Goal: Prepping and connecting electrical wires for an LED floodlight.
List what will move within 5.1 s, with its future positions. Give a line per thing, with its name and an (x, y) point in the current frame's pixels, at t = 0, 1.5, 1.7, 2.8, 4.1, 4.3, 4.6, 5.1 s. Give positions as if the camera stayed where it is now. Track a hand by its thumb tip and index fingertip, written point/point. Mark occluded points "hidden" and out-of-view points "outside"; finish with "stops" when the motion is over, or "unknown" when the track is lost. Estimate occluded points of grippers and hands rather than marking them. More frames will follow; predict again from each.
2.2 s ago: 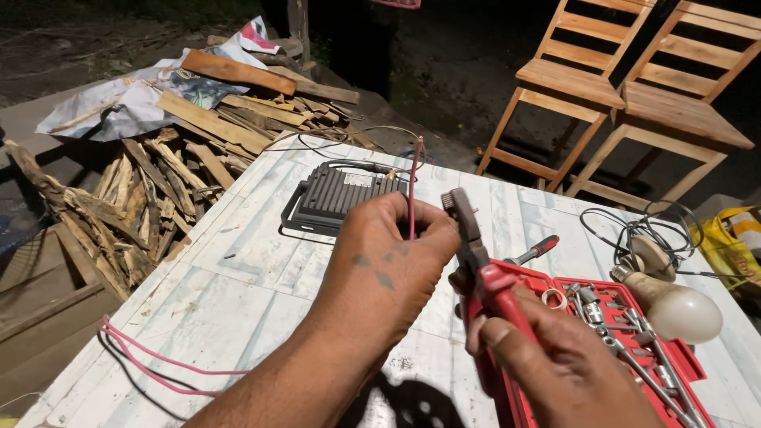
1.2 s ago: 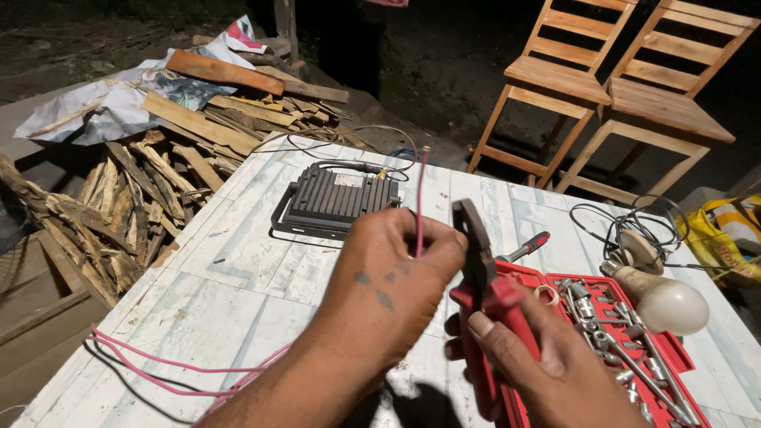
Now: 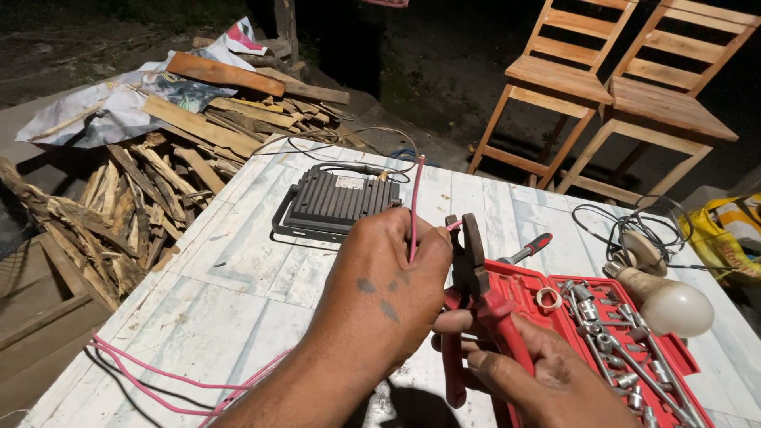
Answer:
red-handled pliers: (480, 303) (480, 295) (480, 302) (479, 305) (486, 308) (504, 308) (537, 304) (628, 143)
pink electrical wire pair: (413, 243) (416, 252) (422, 249) (404, 231) (406, 235) (412, 236) (421, 261) (408, 185)
left hand: (443, 228)/(448, 263) (448, 250)/(440, 278) (446, 250)/(437, 272) (427, 227)/(424, 254) (430, 231)/(435, 254) (436, 235)/(440, 263) (451, 261)/(447, 301) (416, 204)/(426, 232)
right hand: (474, 363)/(452, 328) (482, 339)/(466, 305) (478, 352)/(455, 320) (466, 338)/(462, 352) (455, 346)/(465, 340) (486, 356)/(486, 343) (564, 344)/(547, 271) (613, 155)/(604, 148)

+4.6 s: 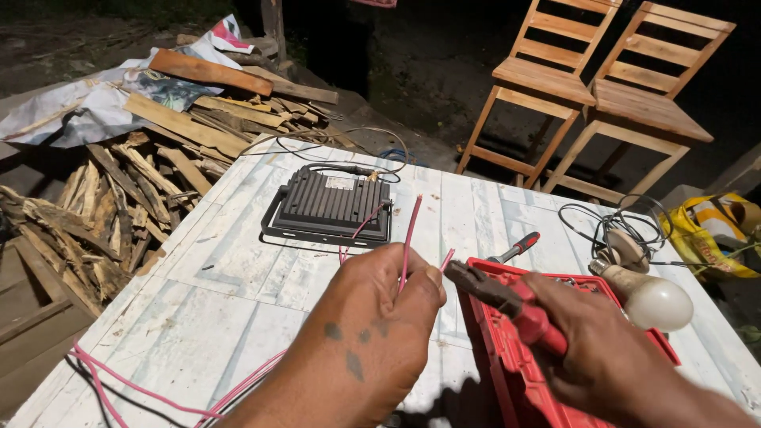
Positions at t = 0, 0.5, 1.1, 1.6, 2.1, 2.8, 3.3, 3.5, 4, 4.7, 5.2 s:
red-handled pliers: (521, 307) (608, 147) (492, 202) (475, 259) (447, 284) (440, 278) (444, 222) (442, 238) (432, 246) (431, 256) (426, 260)
pink electrical wire pair: (404, 269) (391, 191) (398, 246) (365, 206) (368, 222) (370, 223) (374, 165) (374, 175) (370, 186) (378, 190) (366, 186)
left hand: (435, 269)/(431, 309) (399, 210)/(409, 239) (445, 253)/(435, 284) (410, 202)/(409, 223) (399, 211)/(400, 228) (396, 218)/(395, 222) (404, 156)/(404, 170) (408, 159)/(409, 177) (397, 177)/(395, 188) (393, 184)/(390, 195) (387, 190)/(385, 202)
right hand: (548, 346)/(530, 274) (593, 159)/(585, 152) (479, 235)/(470, 257) (470, 302)/(445, 282) (435, 323)/(416, 319) (424, 307)/(421, 331) (424, 241)/(425, 283) (429, 248)/(412, 285) (419, 269)/(412, 305) (406, 272)/(412, 319) (403, 290)/(410, 330)

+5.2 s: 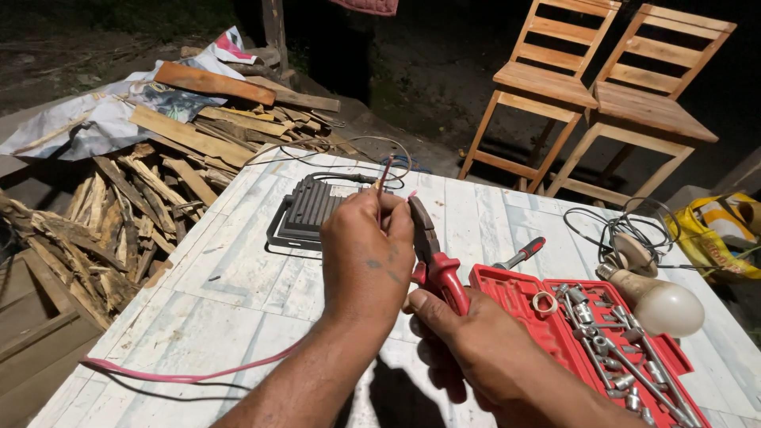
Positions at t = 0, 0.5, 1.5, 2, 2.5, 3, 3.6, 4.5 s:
red-handled pliers: (438, 266) (488, 262) (760, 171) (530, 236) (483, 293) (471, 289) (477, 292) (520, 254)
pink electrical wire pair: (379, 196) (386, 214) (358, 227) (382, 204) (384, 209) (393, 224) (397, 234) (437, 230)
left hand: (400, 200)/(398, 211) (415, 216)/(405, 240) (398, 227)/(391, 243) (428, 210)/(417, 227) (425, 209)/(419, 231) (424, 223)/(424, 242) (432, 224)/(427, 246) (452, 249)/(447, 260)
right hand: (416, 296)/(423, 335) (492, 294)/(500, 266) (664, 220)/(668, 192) (524, 283)/(509, 262) (481, 321)/(466, 333) (453, 328)/(453, 328) (462, 334)/(481, 343) (530, 286)/(521, 271)

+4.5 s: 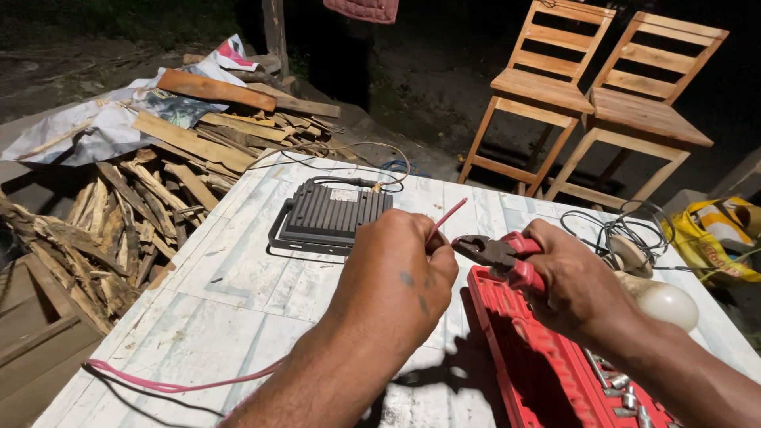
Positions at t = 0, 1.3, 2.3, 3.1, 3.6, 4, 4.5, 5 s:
red-handled pliers: (514, 258) (507, 238) (489, 213) (503, 267) (485, 312) (491, 304) (493, 302) (505, 276)
pink electrical wire pair: (430, 234) (444, 228) (414, 249) (408, 260) (403, 259) (403, 259) (413, 238) (408, 256)
left hand: (446, 254)/(441, 264) (448, 247)/(446, 261) (459, 258)/(449, 278) (438, 261)/(453, 280) (435, 259)/(441, 280) (436, 256)/(445, 278) (439, 239)/(453, 255) (437, 254)/(451, 279)
right hand: (524, 290)/(516, 275) (515, 256)/(516, 252) (470, 248)/(480, 281) (491, 293)/(467, 295) (489, 342)/(455, 356) (480, 334)/(481, 356) (497, 327)/(472, 346) (485, 309)/(467, 314)

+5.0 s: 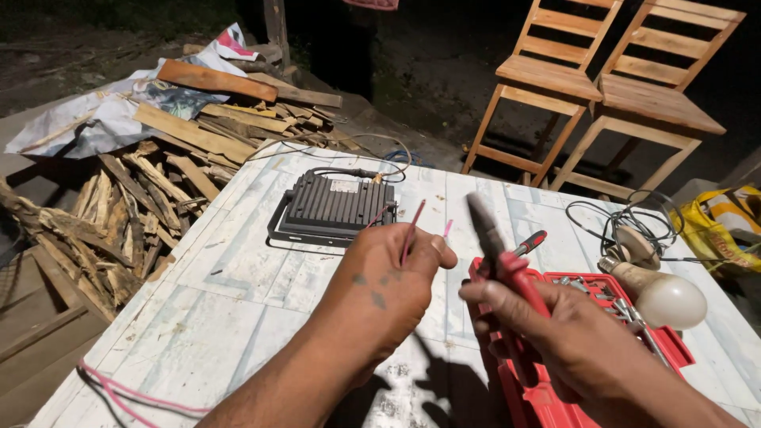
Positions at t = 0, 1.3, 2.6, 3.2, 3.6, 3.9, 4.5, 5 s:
red-handled pliers: (507, 266) (524, 243) (513, 243) (549, 236) (506, 297) (495, 298) (495, 299) (504, 289)
pink electrical wire pair: (407, 246) (427, 269) (449, 254) (407, 233) (383, 224) (386, 233) (399, 235) (413, 247)
left hand: (436, 244)/(450, 270) (469, 264)/(477, 291) (462, 272)/(461, 285) (444, 234)/(456, 265) (424, 219)/(438, 237) (423, 228)/(436, 247) (420, 239)/(419, 227) (422, 255)/(422, 241)
right hand: (486, 300)/(469, 305) (508, 263)/(490, 277) (498, 271)/(483, 297) (527, 272)/(515, 274) (512, 334)/(494, 347) (492, 330)/(479, 351) (490, 341)/(490, 356) (511, 347)/(517, 316)

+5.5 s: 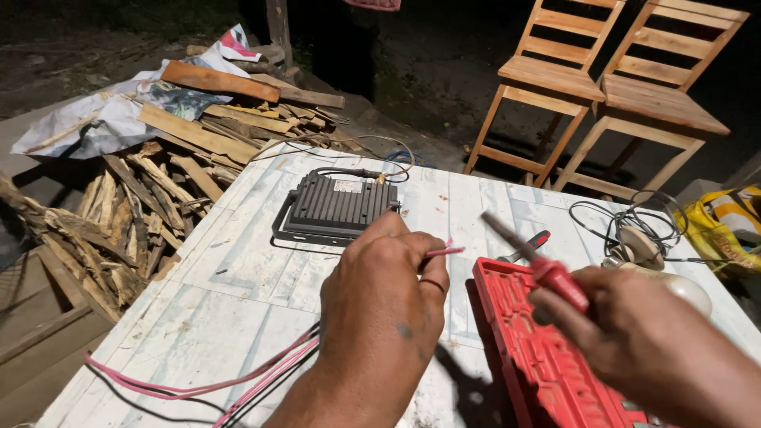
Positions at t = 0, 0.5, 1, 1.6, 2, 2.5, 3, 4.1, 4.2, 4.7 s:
red-handled pliers: (547, 271) (514, 227) (521, 216) (506, 310) (483, 313) (482, 307) (487, 311) (472, 304) stops
pink electrical wire pair: (430, 253) (430, 276) (466, 266) (445, 247) (437, 259) (441, 267) (445, 267) (436, 258) stops
left hand: (434, 260)/(434, 251) (474, 280)/(469, 303) (466, 258)/(473, 286) (444, 255)/(435, 280) (438, 266)/(428, 281) (442, 272)/(431, 292) (437, 270)/(430, 287) (436, 266)/(427, 269) stops
right hand: (536, 312)/(553, 313) (489, 265)/(512, 299) (501, 241)/(486, 257) (513, 343)/(486, 338) (493, 342)/(472, 355) (477, 346)/(472, 349) (471, 344)/(469, 336) (471, 333)/(456, 348) (469, 330)/(453, 352) (460, 327)/(457, 345)

